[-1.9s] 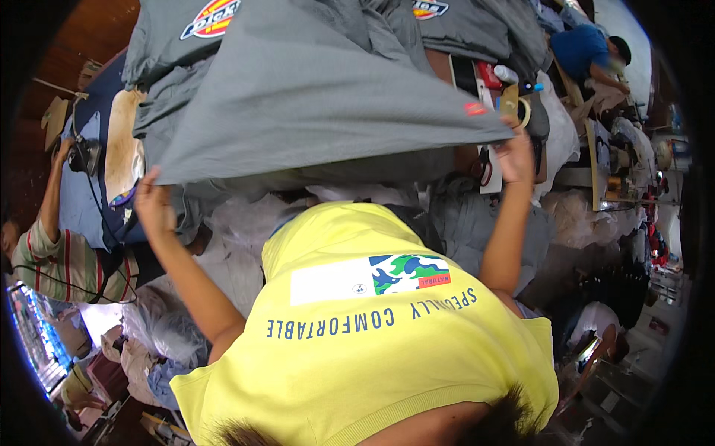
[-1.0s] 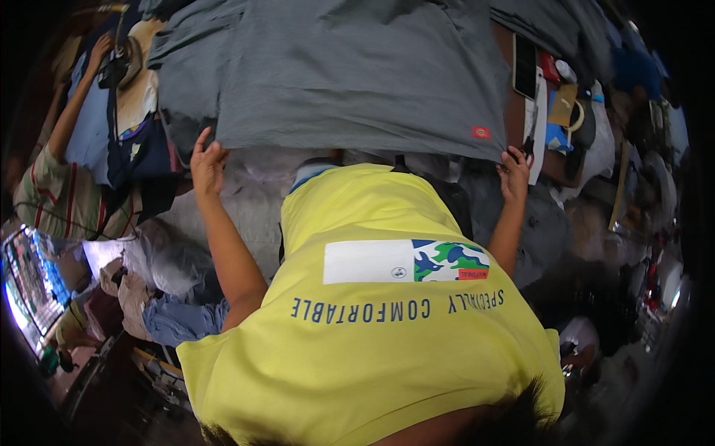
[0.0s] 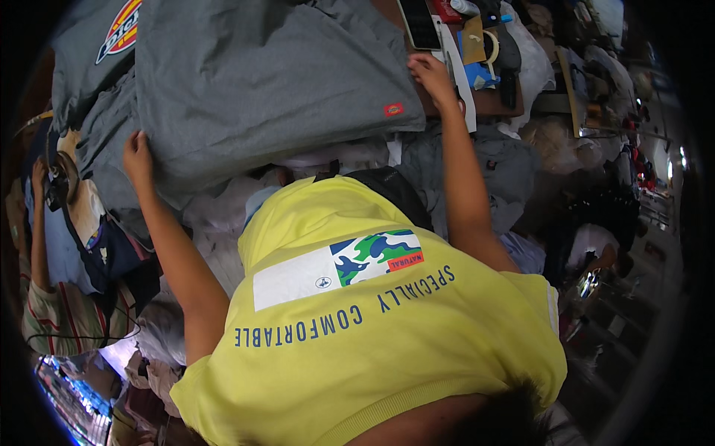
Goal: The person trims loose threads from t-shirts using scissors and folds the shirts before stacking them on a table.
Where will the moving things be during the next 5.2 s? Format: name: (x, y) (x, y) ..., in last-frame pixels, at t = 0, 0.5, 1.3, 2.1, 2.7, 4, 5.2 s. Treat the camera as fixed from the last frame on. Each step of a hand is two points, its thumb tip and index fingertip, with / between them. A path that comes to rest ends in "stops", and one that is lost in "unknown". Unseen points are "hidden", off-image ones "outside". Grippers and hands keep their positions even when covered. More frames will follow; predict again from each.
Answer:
gray Dickies sleeveless shirt: (268, 67) (273, 75) (270, 106) (281, 118) (287, 200) (273, 116) (270, 111)
left hand: (142, 131)/(135, 132) (153, 187)/(148, 203) (175, 188)/(159, 182) (162, 139)/(197, 124) (92, 265)/(110, 243) (142, 59)/(164, 52) (137, 53)/(158, 53)
right hand: (410, 63)/(410, 60) (423, 100)/(428, 99) (398, 91)/(411, 87) (375, 72)/(348, 76) (487, 109)/(454, 105) outside/(335, 6) outside

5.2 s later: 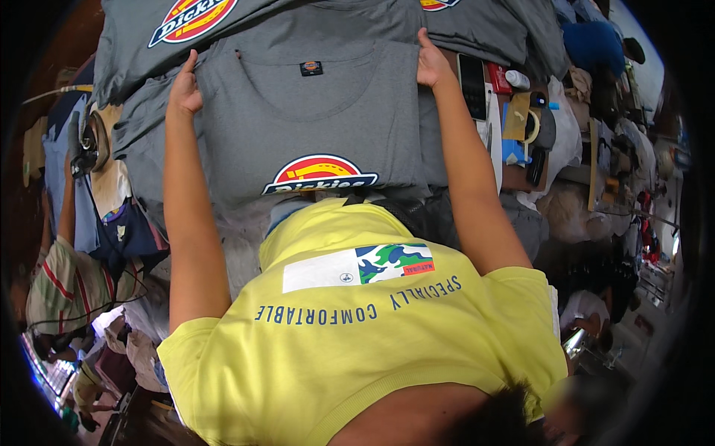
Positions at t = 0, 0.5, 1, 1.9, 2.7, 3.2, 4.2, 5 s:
gray Dickies sleeveless shirt: (313, 139) (321, 136) (336, 151) (323, 137) (349, 140) (323, 149) (364, 131) (315, 149)
left hand: (195, 51)/(216, 55) (306, 174)/(328, 119) (307, 195)/(312, 132) (296, 57)/(285, 63) (279, 14)/(308, 25) (211, 50)/(245, 35) outside (264, 204)/(257, 195)
right hand: (423, 28)/(388, 43) (355, 164)/(323, 174) (382, 170)/(382, 147) (403, 30)/(370, 47) (420, 194)/(425, 184) (415, 203)/(417, 197) (485, 163)/(497, 154) (234, 70)/(243, 62)

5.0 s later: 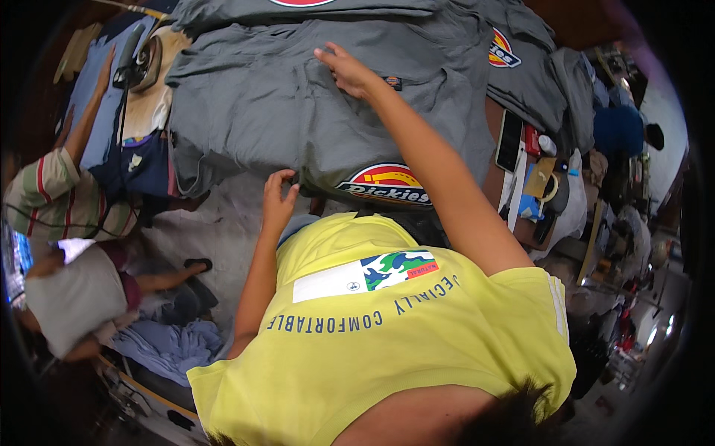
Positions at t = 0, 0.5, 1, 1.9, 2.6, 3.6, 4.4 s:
gray Dickies sleeveless shirt: (363, 151) (374, 134) (377, 140) (394, 156) (375, 143) (427, 184) (401, 107)
left hand: (295, 186)/(291, 174) (319, 187)/(310, 166) (276, 141)/(265, 133) (318, 209)/(322, 205) (250, 149)/(250, 146) (177, 96)/(189, 73) (244, 127)/(257, 117)
right hand: (320, 51)/(325, 49) outside (516, 48)/(493, 35) (496, 120)/(479, 115) (447, 80)/(432, 71) (571, 223)/(569, 207) (498, 197)/(498, 185)

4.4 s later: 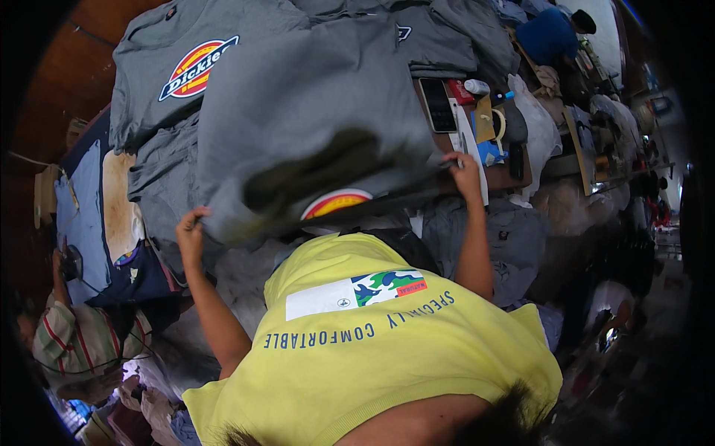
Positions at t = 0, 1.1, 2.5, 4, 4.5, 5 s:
gray Dickies sleeveless shirt: (313, 139) (315, 136) (57, 60) (190, 72) (190, 72) hidden
gray sleeveless shirt: (168, 184) (168, 184) (168, 184) (301, 186) (310, 160) (285, 139)
left hand: (195, 224)/(201, 211) (209, 161)/(205, 155) unknown
right hand: (455, 167)/(448, 157) (432, 118)/(422, 115) unknown

